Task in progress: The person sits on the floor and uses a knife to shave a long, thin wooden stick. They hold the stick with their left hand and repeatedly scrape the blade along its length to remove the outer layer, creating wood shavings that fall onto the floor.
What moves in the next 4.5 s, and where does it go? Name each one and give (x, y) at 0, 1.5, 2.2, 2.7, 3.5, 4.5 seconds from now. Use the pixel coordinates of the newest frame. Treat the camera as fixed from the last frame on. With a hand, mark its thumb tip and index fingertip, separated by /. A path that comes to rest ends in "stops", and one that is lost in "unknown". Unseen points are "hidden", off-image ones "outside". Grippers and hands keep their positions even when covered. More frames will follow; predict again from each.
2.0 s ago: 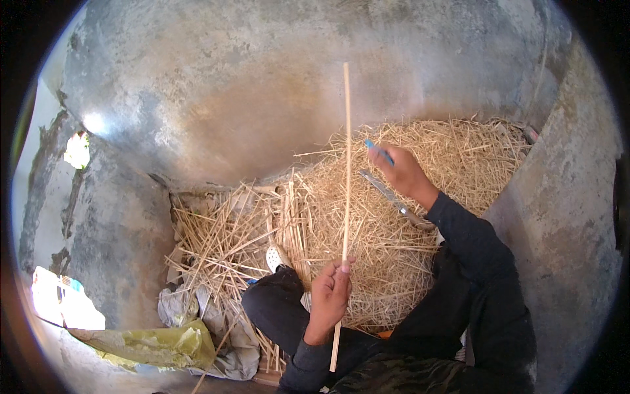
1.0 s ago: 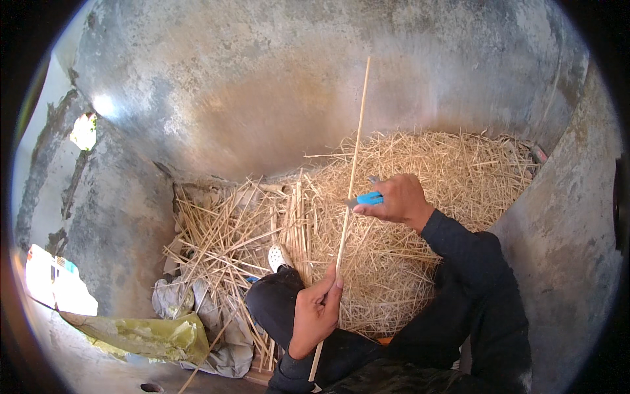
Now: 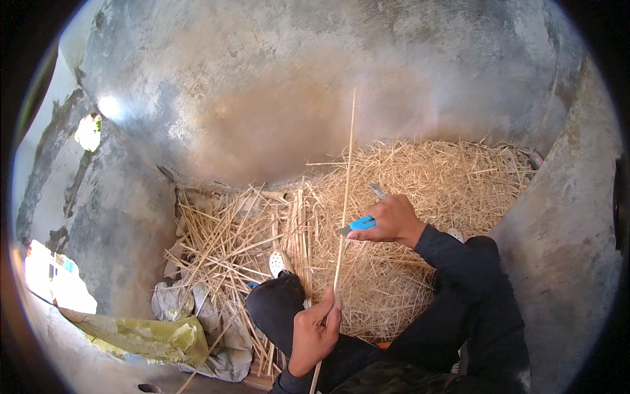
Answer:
long thin wooden stick: (343, 234) (344, 214) (342, 220) (342, 224) (337, 230) (366, 227)
blue utility knife: (363, 224) (373, 206) (363, 211) (373, 183) (358, 203) (376, 153)
left hand: (337, 306)/(333, 290) (338, 293)/(340, 280) (338, 300)/(336, 286) (331, 323)/(328, 309) (330, 317)/(325, 299) (339, 333)/(343, 323)
right hand: (352, 241)/(380, 223) (360, 216)/(388, 217) (350, 228)/(379, 215) (358, 189)/(386, 195) (346, 217)/(373, 206) (364, 155)/(373, 167)

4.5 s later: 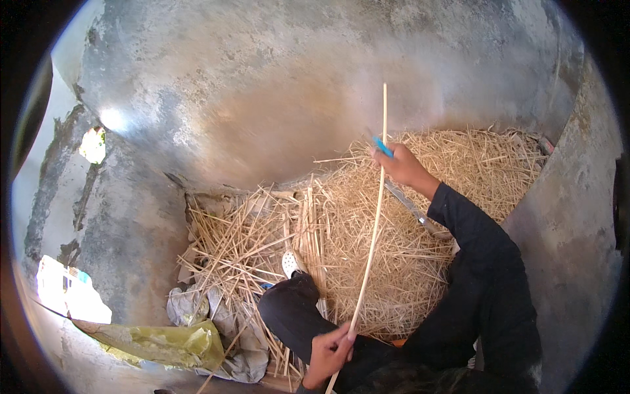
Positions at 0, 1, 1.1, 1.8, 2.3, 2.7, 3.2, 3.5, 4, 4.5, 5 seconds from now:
long thin wooden stick: (377, 225) (349, 220) (346, 221) (366, 233) (348, 241) (360, 244) (347, 228) (359, 219) (351, 227) (350, 248) (370, 255)
blue utility knife: (383, 148) (372, 217) (369, 217) (386, 160) (372, 227) (376, 212) (373, 218) (381, 187) (372, 234) (373, 230) (389, 178)
left hand: (353, 334)/(356, 324) (350, 286)/(349, 269) (349, 288)/(346, 271) (350, 340)/(352, 325) (344, 336)/(345, 315) (357, 351)/(358, 332) (343, 344)/(347, 322) (351, 318)/(352, 300) (349, 281)/(353, 269) (347, 313)/(355, 300) (357, 343)/(369, 329)
right hand: (371, 151)/(381, 162) (361, 241)/(391, 219) (358, 235)/(388, 212) (374, 167)/(401, 172) (361, 242)/(385, 231) (366, 225)/(391, 217) (361, 231)/(384, 227) (361, 200)/(366, 213) (360, 254)/(395, 238) (361, 250)/(393, 227) (374, 186)/(406, 192)

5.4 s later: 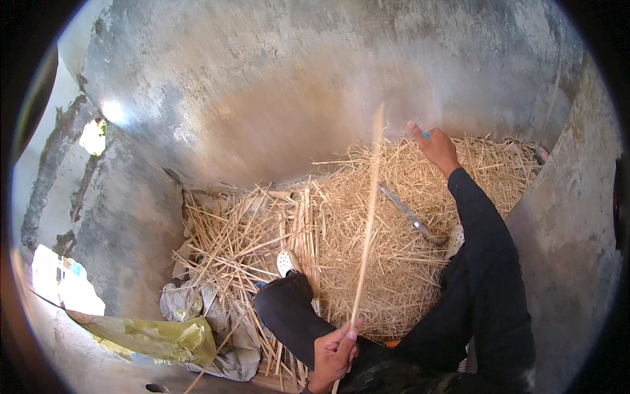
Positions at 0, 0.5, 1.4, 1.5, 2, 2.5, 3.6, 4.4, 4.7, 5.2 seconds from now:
long thin wooden stick: (368, 238) (368, 236) (350, 216) (349, 219) (355, 228) (351, 224) (349, 224) (370, 241) (337, 251) (373, 211)
blue utility knife: (424, 134) (398, 177) (364, 237) (362, 239) (376, 192) (373, 204) (364, 235) (420, 138) (430, 169) (377, 204)
left hand: (353, 330)/(360, 319) (363, 301)/(366, 287) (348, 293)/(344, 278) (346, 297)/(340, 281) (347, 308)/(340, 291) (343, 307)/(337, 290) (336, 303)/(335, 286) (328, 350)/(330, 340) (317, 327)/(321, 317) (351, 292)/(349, 274)
right hand: (409, 125)/(429, 149) (375, 183)/(381, 191) (353, 253)/(383, 238) (351, 255)/(381, 235) (362, 209)/(392, 205) (361, 219)/(388, 215) (351, 251)/(382, 236) (411, 134)/(433, 148) (418, 169)/(441, 178) (365, 213)/(389, 211)

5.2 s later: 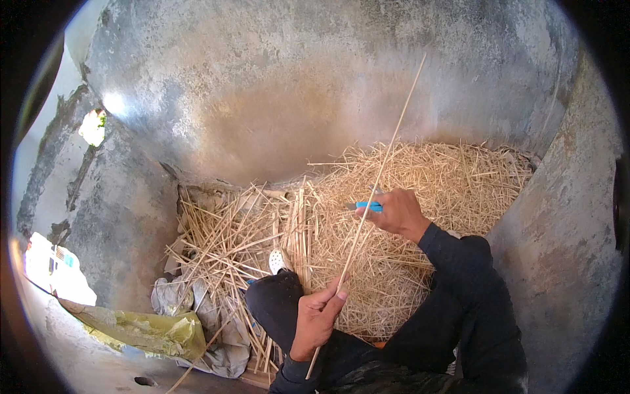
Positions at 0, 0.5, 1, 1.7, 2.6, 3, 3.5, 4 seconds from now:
long thin wooden stick: (366, 212) (352, 228) (350, 239) (352, 253) (385, 260) (406, 277) (218, 263) hidden
blue utility knife: (370, 206) (372, 208) (367, 234) (378, 196) (417, 153) (454, 139) hidden hidden
left hand: (342, 290)/(341, 273) (343, 291)/(340, 276) (341, 303)/(339, 289) (337, 343)/(334, 331) (331, 389)/(330, 385) (339, 386)/(340, 381) (238, 312)/(236, 300) (129, 257)/(125, 247)
right hand: (359, 214)/(382, 213) (357, 225)/(379, 217) (356, 243)/(380, 235) (366, 205)/(394, 203) (404, 155)/(429, 166) (443, 129)/(455, 149) (436, 172)/(454, 187) (440, 181)/(458, 197)

